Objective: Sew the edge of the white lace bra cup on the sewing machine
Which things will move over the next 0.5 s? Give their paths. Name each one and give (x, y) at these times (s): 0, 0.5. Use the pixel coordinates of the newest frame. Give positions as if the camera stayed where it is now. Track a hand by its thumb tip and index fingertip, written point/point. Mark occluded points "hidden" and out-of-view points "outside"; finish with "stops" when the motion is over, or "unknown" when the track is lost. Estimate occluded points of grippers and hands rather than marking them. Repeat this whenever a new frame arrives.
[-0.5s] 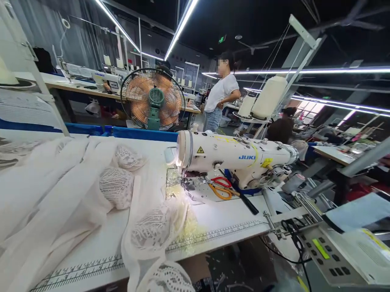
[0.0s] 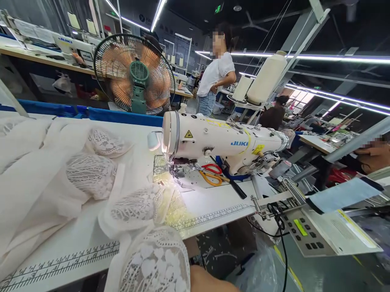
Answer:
white lace bra: (143, 235) (138, 245)
right hand: (118, 272)/(118, 261) (172, 266)/(170, 259)

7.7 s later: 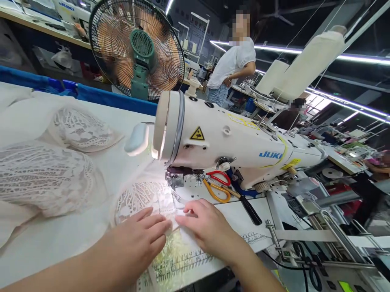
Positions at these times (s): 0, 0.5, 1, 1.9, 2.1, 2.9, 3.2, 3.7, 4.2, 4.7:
white lace bra: (137, 231) (133, 229) (126, 227) (127, 213) (126, 212) (133, 213) (138, 209) (140, 206) (140, 197) (148, 193)
left hand: (161, 250)/(167, 245) (155, 243)/(171, 239) (154, 210)/(164, 219) (143, 180)/(162, 185) (144, 176)/(159, 179) (146, 188)/(155, 186) (143, 189)/(151, 190) (146, 184)/(153, 186) (148, 168)/(150, 175) (142, 206)/(147, 182)
right hand: (193, 224)/(176, 221) (181, 228)/(172, 223) (183, 228)/(168, 206) (182, 226)/(167, 194) (182, 221)/(173, 199) (152, 235)/(150, 242) (165, 227)/(164, 232) (165, 219)/(166, 220) (162, 209)/(164, 208) (173, 221)/(166, 205)

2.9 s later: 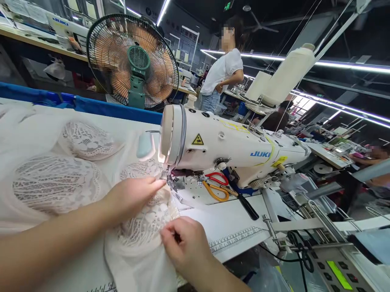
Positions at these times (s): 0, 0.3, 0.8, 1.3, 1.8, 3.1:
white lace bra: (140, 215) (144, 212) (145, 210) (145, 201) (152, 197) (153, 189)
left hand: (151, 192)/(159, 190) (147, 193)/(154, 194) (150, 189)/(156, 190) (151, 173)/(153, 180) (147, 210)/(150, 187) unknown
right hand: (160, 233)/(158, 241) (170, 227)/(170, 232) (170, 220)/(170, 221) (167, 210)/(168, 210) (177, 221)/(169, 207) (190, 233)/(178, 227)

